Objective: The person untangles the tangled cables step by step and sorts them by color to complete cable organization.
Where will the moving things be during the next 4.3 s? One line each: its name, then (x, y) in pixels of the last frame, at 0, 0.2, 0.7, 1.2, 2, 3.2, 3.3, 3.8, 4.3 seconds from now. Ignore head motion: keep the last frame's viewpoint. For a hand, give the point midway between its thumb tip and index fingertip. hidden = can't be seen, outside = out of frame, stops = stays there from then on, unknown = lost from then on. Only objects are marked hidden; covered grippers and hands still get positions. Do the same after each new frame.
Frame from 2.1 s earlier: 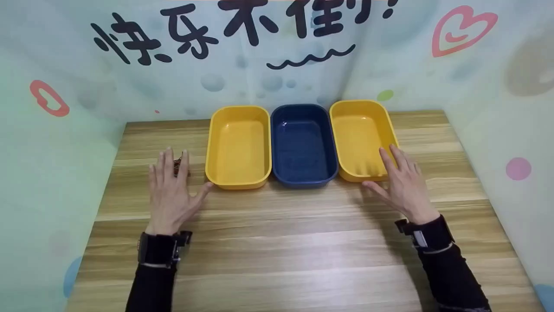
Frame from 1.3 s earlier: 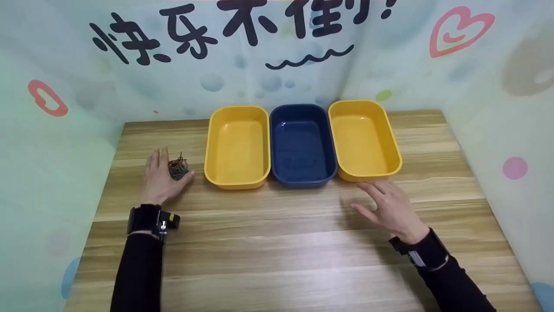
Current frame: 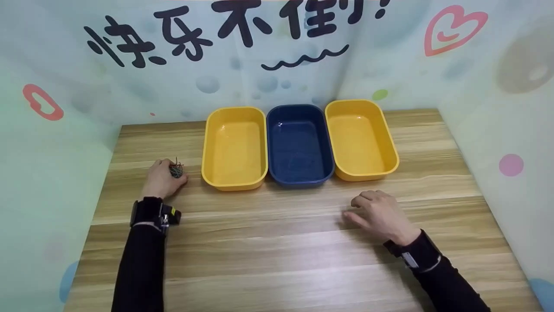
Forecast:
tangled bundle of colored cables: (176, 170) (174, 170) (176, 160) (219, 170) (274, 189) (275, 188) (272, 188) (280, 193) (278, 192)
left hand: (178, 164) (176, 164) (183, 150) (233, 158) (290, 179) (289, 179) (287, 178) (296, 187) (293, 184)
right hand: (347, 205) (347, 204) (345, 190) (329, 171) (300, 172) (296, 180) stops

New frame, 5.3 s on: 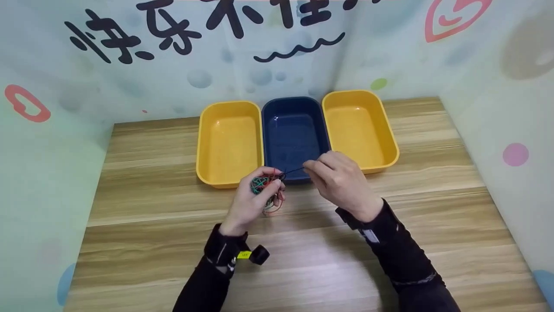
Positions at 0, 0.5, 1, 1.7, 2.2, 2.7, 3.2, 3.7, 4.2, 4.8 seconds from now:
tangled bundle of colored cables: (262, 185) (242, 179) (228, 173) (223, 172) (219, 171) (209, 169) (227, 175) (259, 194) (250, 186) (213, 170)
thin black cable: (294, 170) (283, 177) (275, 178) (269, 176) (267, 180) (262, 182) (283, 173) (309, 166) (305, 161) (277, 167)
left hand: (279, 173) (259, 164) (243, 156) (230, 148) (223, 148) (217, 148) (243, 161) (278, 187) (266, 180) (229, 156)
right hand: (304, 161) (303, 170) (301, 173) (299, 176) (302, 183) (303, 190) (322, 162) (338, 141) (340, 139) (323, 163)

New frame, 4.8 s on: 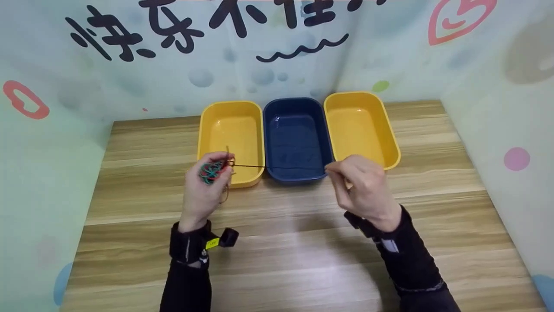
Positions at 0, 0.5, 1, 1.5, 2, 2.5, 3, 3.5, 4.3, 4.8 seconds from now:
tangled bundle of colored cables: (214, 171) (192, 165) (187, 166) (159, 166) (172, 166) (186, 166) (194, 167) (197, 167) (203, 167) (205, 168)
thin black cable: (279, 168) (250, 188) (253, 182) (289, 130) (316, 114) (347, 109) (356, 124) (343, 139) stops
left hand: (230, 156) (199, 145) (195, 145) (164, 143) (176, 141) (193, 143) (201, 145) (205, 145) (212, 147) (213, 147)
right hand: (326, 164) (294, 201) (301, 191) (350, 139) (372, 130) (395, 127) (394, 133) (376, 144) (369, 152) (370, 152)

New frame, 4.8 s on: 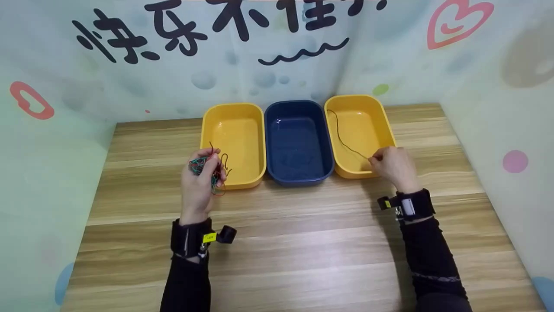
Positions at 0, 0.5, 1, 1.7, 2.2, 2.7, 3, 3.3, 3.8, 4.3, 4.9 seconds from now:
tangled bundle of colored cables: (207, 168) (208, 169) (213, 170) (233, 175) (251, 181) (255, 182) (256, 182) (253, 182) (247, 180) (252, 180) (253, 181)
thin black cable: hidden hidden hidden hidden hidden hidden hidden (275, 180) (271, 184) (280, 180) (291, 172)
left hand: (216, 148) (216, 148) (223, 149) (246, 156) (264, 163) (269, 166) (269, 165) (267, 164) (259, 162) (269, 168) (267, 166)
right hand: (370, 154) (371, 150) (364, 141) (333, 145) (299, 159) (279, 170) (274, 174) (276, 177) (277, 181) (285, 175) (309, 161)

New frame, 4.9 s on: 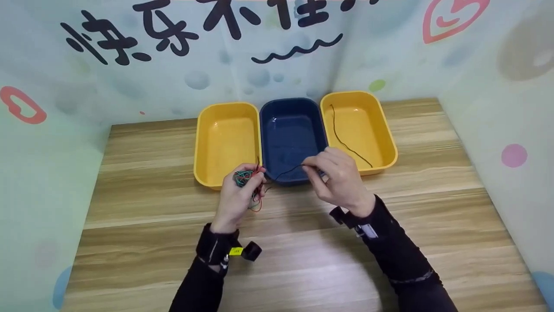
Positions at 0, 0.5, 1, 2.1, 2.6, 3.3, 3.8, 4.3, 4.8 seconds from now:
tangled bundle of colored cables: (248, 181) (230, 174) (217, 172) (205, 170) (228, 172) (253, 191) (249, 190) (225, 183) (203, 174)
thin black cable: (286, 172) (270, 180) (261, 184) (254, 186) (280, 175) (301, 169) (309, 160) (320, 135) (339, 126)
left hand: (261, 166) (241, 156) (225, 152) (214, 151) (243, 161) (268, 189) (264, 188) (243, 178) (221, 160)
right hand: (303, 160) (295, 175) (287, 189) (289, 197) (315, 168) (335, 144) (347, 136) (367, 125) (387, 115)

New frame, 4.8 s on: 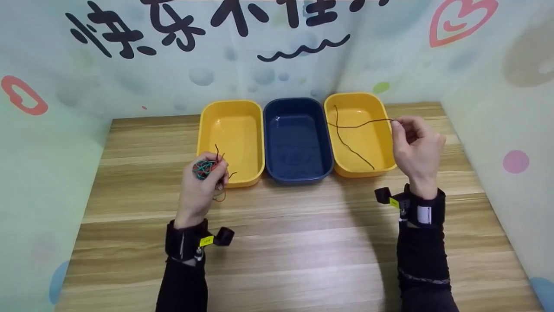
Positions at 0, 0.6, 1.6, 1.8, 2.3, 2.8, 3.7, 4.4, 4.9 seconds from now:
tangled bundle of colored cables: (207, 171) (215, 171) (218, 171) (218, 171) (219, 171) (220, 172) (220, 172) (224, 172) (249, 181)
thin black cable: (345, 127) (365, 120) (352, 131) (353, 131) (351, 132) stops
left hand: (225, 157) (233, 160) (235, 161) (235, 161) (236, 161) (237, 162) (237, 161) (242, 163) (265, 173)
right hand: (393, 117) (399, 116) (362, 143) (361, 146) (359, 150) (357, 152) (357, 155) (357, 134) (329, 141)

